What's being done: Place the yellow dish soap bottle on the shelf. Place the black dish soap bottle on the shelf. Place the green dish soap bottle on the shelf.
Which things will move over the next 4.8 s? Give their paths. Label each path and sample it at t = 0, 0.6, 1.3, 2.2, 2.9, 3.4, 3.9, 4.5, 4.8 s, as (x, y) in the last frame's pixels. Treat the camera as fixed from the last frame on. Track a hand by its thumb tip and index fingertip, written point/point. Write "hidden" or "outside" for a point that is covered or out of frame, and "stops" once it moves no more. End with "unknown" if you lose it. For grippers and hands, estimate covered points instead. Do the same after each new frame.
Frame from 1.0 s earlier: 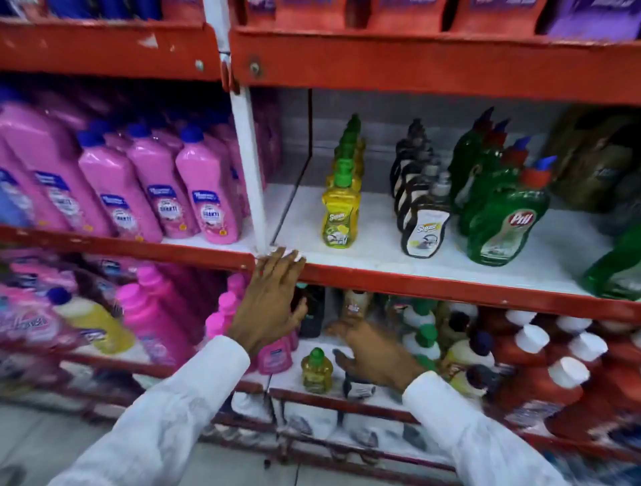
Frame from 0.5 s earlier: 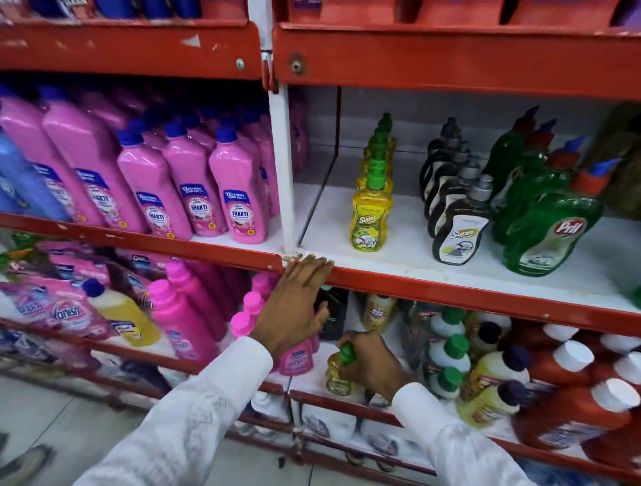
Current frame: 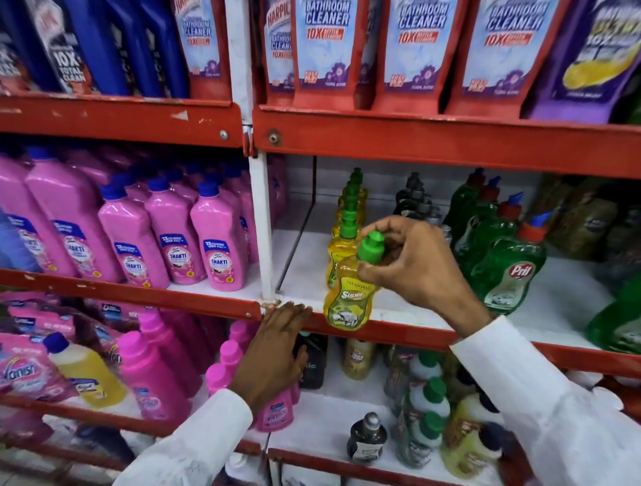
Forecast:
yellow dish soap bottle with green cap: (352, 290) (340, 281) (337, 277) stops
black dish soap bottle with grey cap: (367, 440) (367, 440) (367, 440) (382, 426) (449, 290) (440, 293) stops
green Pril dish soap bottle: (621, 321) (621, 321) (621, 321) (621, 321) (621, 321) (621, 321) (621, 321) (575, 288) (511, 286)
left hand: (304, 345)/(309, 306) (303, 345)/(312, 306) (331, 354)/(334, 312) (342, 350)/(349, 314) (353, 350)/(356, 315) (420, 354)/(418, 322) (481, 373)/(483, 338) (477, 372)/(477, 335) (478, 374)/(478, 335)
right hand: (358, 272)/(360, 241) (338, 266)/(343, 239) (385, 298)/(392, 279) (378, 407)/(385, 404) (444, 263)/(445, 253) (434, 275)/(443, 257) (588, 324)/outside (548, 301)/(609, 302) (492, 300)/(544, 298)

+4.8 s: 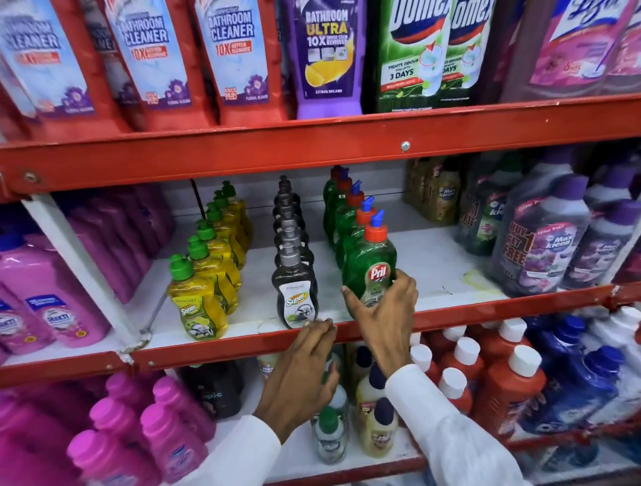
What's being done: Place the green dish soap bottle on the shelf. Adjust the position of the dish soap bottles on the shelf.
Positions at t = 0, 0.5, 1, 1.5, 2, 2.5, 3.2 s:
left hand: (339, 362)/(337, 324) (358, 313)/(349, 284) (359, 309)/(348, 288) (328, 320)/(329, 305) (279, 318)/(280, 300) (282, 318)/(282, 300) (176, 336)/(174, 308)
right hand: (344, 287)/(390, 273) (385, 301)/(387, 276) (390, 298)/(389, 277) (394, 300)/(401, 288) (317, 311)/(313, 293) (319, 313)/(316, 295) (223, 328)/(220, 306)

